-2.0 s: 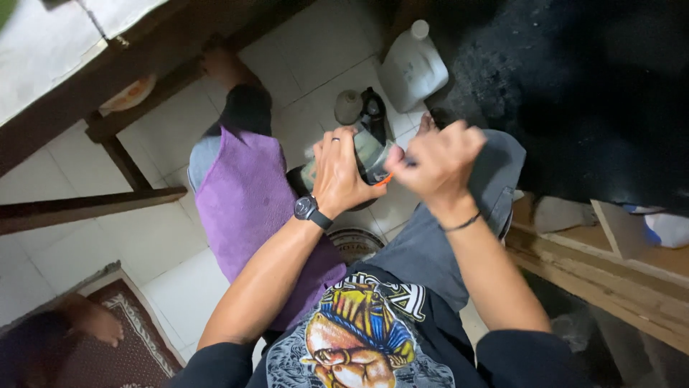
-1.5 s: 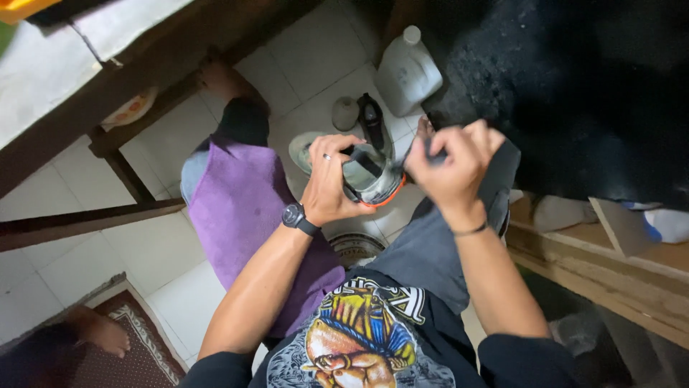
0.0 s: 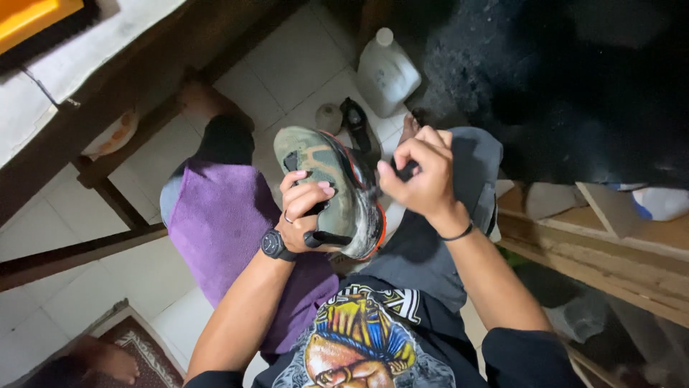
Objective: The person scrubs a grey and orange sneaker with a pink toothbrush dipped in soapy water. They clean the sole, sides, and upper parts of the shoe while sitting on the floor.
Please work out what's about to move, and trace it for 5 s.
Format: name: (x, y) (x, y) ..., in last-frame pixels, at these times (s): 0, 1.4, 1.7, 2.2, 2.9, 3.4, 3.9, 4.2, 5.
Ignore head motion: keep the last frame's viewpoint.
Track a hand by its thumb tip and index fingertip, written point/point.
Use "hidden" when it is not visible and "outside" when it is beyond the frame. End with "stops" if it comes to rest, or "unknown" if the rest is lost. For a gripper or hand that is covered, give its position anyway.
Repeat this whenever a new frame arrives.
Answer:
grey and orange sneaker: (332, 189) (325, 187) (332, 189) (334, 183) (331, 176) (331, 172) (333, 172) (334, 168) (335, 175)
small black brush: (401, 175) (403, 185) (404, 182) (395, 185) (386, 179) (372, 189) (370, 184) (385, 164) (381, 174)
left hand: (331, 219)/(333, 213) (357, 218)/(312, 182) (361, 220)/(316, 175) (359, 212)/(317, 174) (354, 204)/(312, 166) (354, 197)/(312, 150) (356, 194)/(314, 151) (354, 193)/(314, 150) (359, 199)/(322, 154)
right hand: (378, 166)/(406, 172) (392, 165)/(414, 180) (397, 160)/(420, 176) (385, 164)/(405, 184) (374, 161)/(395, 180) (362, 170)/(381, 185) (363, 166)/(379, 183) (376, 146)/(399, 158) (367, 157)/(388, 170)

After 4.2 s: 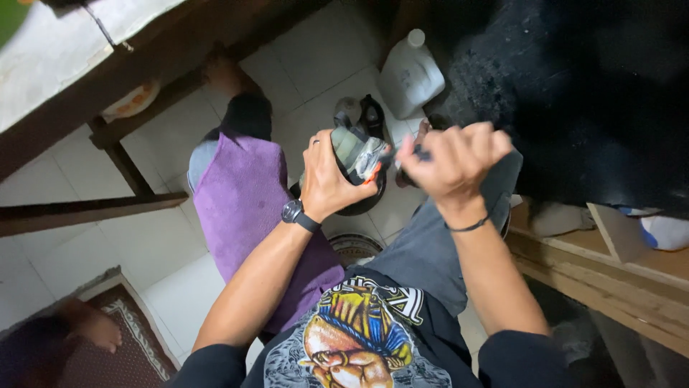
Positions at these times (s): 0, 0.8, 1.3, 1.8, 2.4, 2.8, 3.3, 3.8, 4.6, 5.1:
grey and orange sneaker: (357, 156) (358, 163) (360, 167) (356, 171) (364, 183) (355, 176) (360, 170) (354, 174) (353, 169) (349, 163)
small black brush: (416, 155) (408, 165) (402, 170) (426, 190) (426, 171) (425, 196) (427, 200) (425, 197) (434, 171) (424, 155)
left hand: (373, 184)/(341, 136) (378, 190)/(349, 140) (381, 192)/(357, 149) (387, 225)/(352, 185) (358, 219)/(357, 215) (341, 192)/(344, 195) (346, 189)/(345, 184) (369, 231)/(348, 188) (387, 204)/(344, 157) (375, 192)/(334, 156)
right hand: (410, 136)/(429, 151) (398, 146)/(415, 163) (396, 152)/(413, 171) (405, 170)/(429, 187) (405, 161)/(428, 169) (399, 188)/(423, 198) (407, 182)/(428, 199) (401, 180)/(424, 197) (431, 145)/(449, 168) (422, 130)/(440, 152)

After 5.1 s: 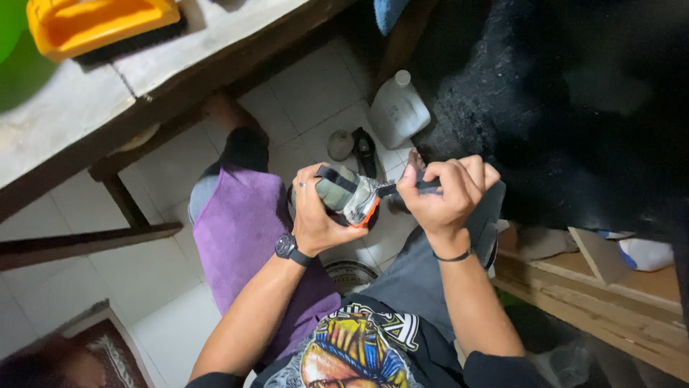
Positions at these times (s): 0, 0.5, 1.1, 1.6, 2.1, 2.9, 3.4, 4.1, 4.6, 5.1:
grey and orange sneaker: (344, 194) (330, 184) (293, 155) (314, 159) (328, 160) (356, 196) (330, 199) (366, 242) (347, 235) (324, 219)
small black brush: (413, 186) (412, 144) outside outside stops
blue cloth: hidden hidden outside outside (344, 167) (392, 177) (390, 210) (387, 216) (385, 221) (403, 248)
left hand: (369, 221)/(330, 188) (355, 212)/(308, 173) (328, 181)/(266, 144) (345, 180)/(294, 142) (353, 179)/(325, 154) (386, 214)/(355, 198) (374, 236)/(366, 235) (375, 314)/(392, 296) (370, 298)/(384, 288) (347, 280)/(356, 263)
right hand: (411, 165)/(428, 184) (407, 125)/(425, 144) outside outside (330, 178)/(336, 141) (388, 145)/(389, 158) (395, 191)/(387, 202) (386, 210)/(377, 210) (394, 215)/(373, 220) (409, 249)/(390, 247)

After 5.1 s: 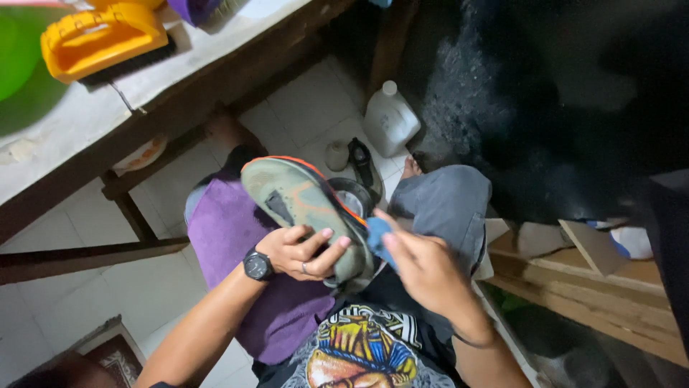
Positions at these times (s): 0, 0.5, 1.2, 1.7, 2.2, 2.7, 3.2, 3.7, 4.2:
grey and orange sneaker: (307, 216) (322, 199) (333, 205) (256, 170) (284, 168) (330, 189) (317, 210) (295, 204) (278, 200)
blue cloth: (380, 237) (387, 222) (372, 193) (312, 74) outside stops
left hand: (330, 272)/(339, 256) (335, 222)/(331, 218) (361, 228)/(332, 191) (291, 198)/(234, 150) (312, 214)/(338, 225) (276, 183)/(319, 160) (298, 186)/(335, 188) (274, 178)/(311, 179) (255, 176)/(296, 174)
right hand: (386, 238)/(371, 239) (384, 238)/(385, 216) (403, 175)/(363, 170) (348, 57)/(325, 65) (320, 182)/(329, 111) (356, 226)/(351, 185) (353, 201)/(336, 194) (295, 188)/(276, 176) (242, 134)/(264, 138)

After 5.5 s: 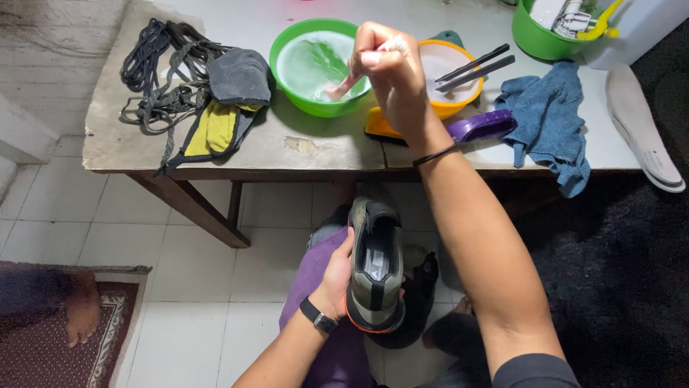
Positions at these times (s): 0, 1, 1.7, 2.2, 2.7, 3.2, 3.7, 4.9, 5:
grey and orange sneaker: (376, 262) (376, 261) (394, 274) (418, 300) (418, 300) (420, 305) (420, 309) stops
long pink brush: (351, 80) (366, 63) (471, 299) (462, 308) (454, 316) (459, 331) (453, 339) (451, 365) (452, 352)
left hand: (352, 227)/(396, 253) (352, 226)/(396, 251) (380, 248)/(406, 264) (420, 275)/(431, 300) (420, 277)/(423, 297) (416, 280)/(430, 301) (417, 284)/(431, 307) (418, 281)/(425, 304) (419, 284)/(425, 306)
right hand: (367, 61)/(370, 71) (399, 56)/(401, 82) (590, 355)/(548, 365) (446, 329)/(447, 355) (451, 351)/(448, 364) (456, 355)/(467, 375) (438, 366)/(455, 380) (439, 354)/(448, 366) (442, 370)/(442, 385)

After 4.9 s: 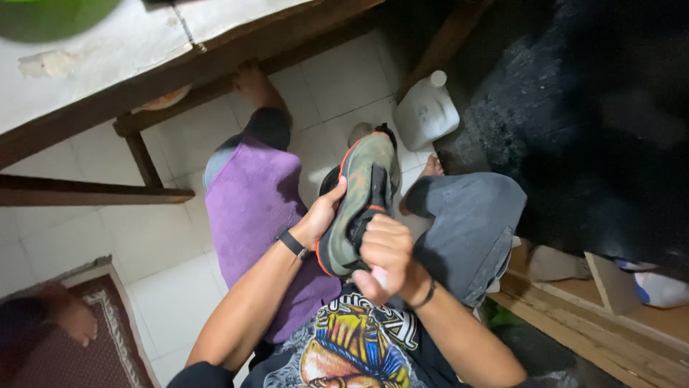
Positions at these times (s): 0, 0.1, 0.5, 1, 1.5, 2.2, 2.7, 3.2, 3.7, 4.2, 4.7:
grey and orange sneaker: (357, 200) (361, 203) (357, 198) (357, 200) (361, 209) (368, 217) (359, 228) (355, 220) (359, 229) (346, 213) (349, 205)
long pink brush: (378, 269) (375, 257) (376, 271) (375, 273) (385, 279) (379, 262) (397, 309) (380, 315) (393, 312) (379, 264) (382, 244)
left hand: (351, 174)/(370, 192) (353, 177)/(371, 194) (342, 176)/(369, 187) (345, 179)/(371, 194) (353, 190)/(372, 203) (343, 204)/(372, 214) (336, 211)/(356, 224) (336, 206)/(354, 218) (337, 209)/(356, 223) (326, 191)/(349, 202) (328, 186)/(348, 198)
right hand: (353, 271)/(376, 270) (356, 290)/(372, 294) (350, 267)/(373, 269) (346, 276)/(377, 270) (366, 286)/(382, 281) (362, 326)/(384, 326) (376, 302)/(393, 302) (360, 309)/(380, 315) (370, 309)/(384, 303) (390, 312)/(393, 311) (385, 311)/(404, 312)

